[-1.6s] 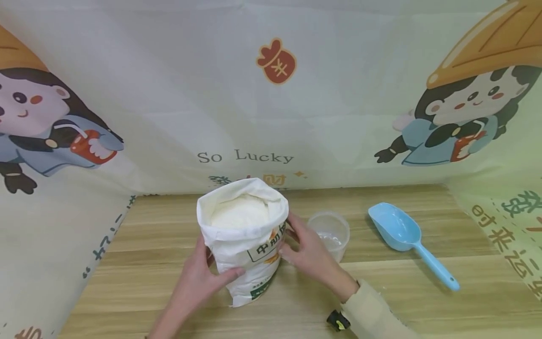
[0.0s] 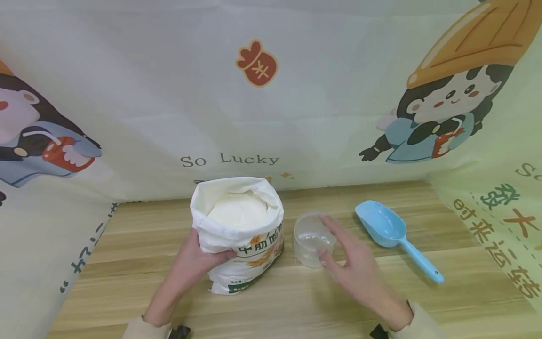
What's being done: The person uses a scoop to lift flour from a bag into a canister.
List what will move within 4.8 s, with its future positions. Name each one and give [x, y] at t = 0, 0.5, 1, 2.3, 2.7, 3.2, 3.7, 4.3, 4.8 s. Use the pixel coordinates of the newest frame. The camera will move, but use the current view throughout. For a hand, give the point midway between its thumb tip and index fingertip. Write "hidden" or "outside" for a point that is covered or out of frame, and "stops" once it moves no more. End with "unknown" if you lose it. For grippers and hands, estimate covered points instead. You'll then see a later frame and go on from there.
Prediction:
light blue plastic scoop: [389, 231] [389, 231] [389, 231] [388, 229] [389, 229] [379, 223] [333, 202] [284, 189] [264, 195]
left hand: [227, 229] [222, 233] [220, 234] [219, 234] [215, 231] [217, 231] [217, 230] stops
right hand: [311, 228] [377, 215] [394, 230] [385, 241] [391, 235] [382, 230] [346, 207] [306, 194] [287, 192]

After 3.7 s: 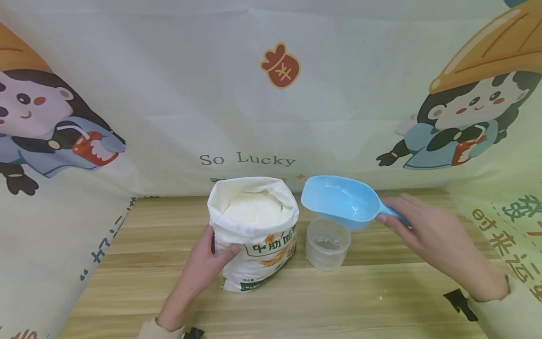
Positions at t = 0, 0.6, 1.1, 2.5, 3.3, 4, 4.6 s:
light blue plastic scoop: [352, 204] [305, 189] [285, 194] [267, 206] [259, 209] [264, 206] [276, 196]
right hand: [362, 211] [322, 196] [303, 193] [278, 208] [274, 213] [278, 210] [295, 203]

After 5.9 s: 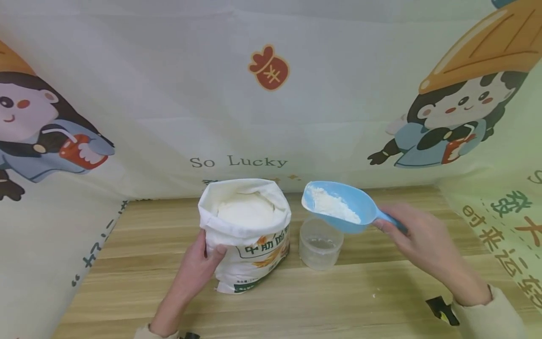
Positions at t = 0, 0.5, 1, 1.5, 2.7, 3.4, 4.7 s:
light blue plastic scoop: [349, 208] [363, 225] [361, 228] [356, 224] [338, 224] [340, 220] [356, 206]
right hand: [358, 215] [371, 223] [372, 225] [365, 219] [354, 212] [354, 212] [367, 210]

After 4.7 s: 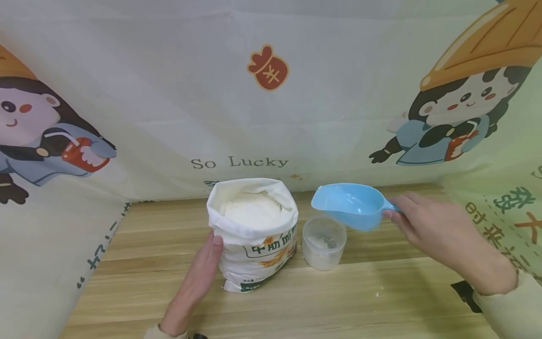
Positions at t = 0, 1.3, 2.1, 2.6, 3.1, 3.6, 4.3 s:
light blue plastic scoop: [358, 205] [290, 198] [281, 207] [276, 210] [270, 210] [268, 210] [263, 210]
right hand: [369, 208] [309, 196] [301, 199] [298, 201] [293, 201] [282, 207] [273, 207]

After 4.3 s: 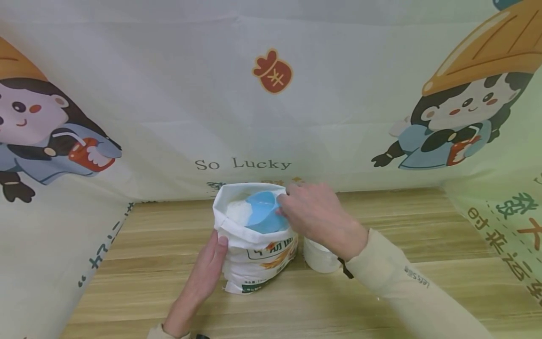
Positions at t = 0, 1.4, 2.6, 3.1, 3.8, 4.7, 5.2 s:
light blue plastic scoop: [265, 212] [267, 207] [283, 201] [287, 201] [298, 199] [329, 199] [349, 208]
right hand: [275, 209] [283, 206] [299, 204] [304, 205] [314, 203] [343, 204] [360, 212]

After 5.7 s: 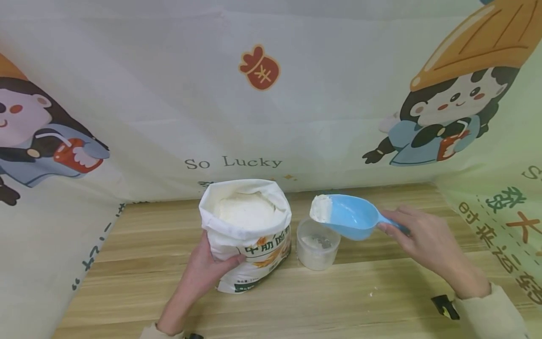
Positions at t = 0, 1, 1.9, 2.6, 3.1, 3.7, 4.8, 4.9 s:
light blue plastic scoop: [352, 216] [353, 227] [341, 224] [337, 221] [338, 220] [345, 211] [292, 194] [290, 194]
right hand: [362, 217] [364, 222] [352, 215] [348, 213] [352, 216] [362, 215] [315, 200] [313, 200]

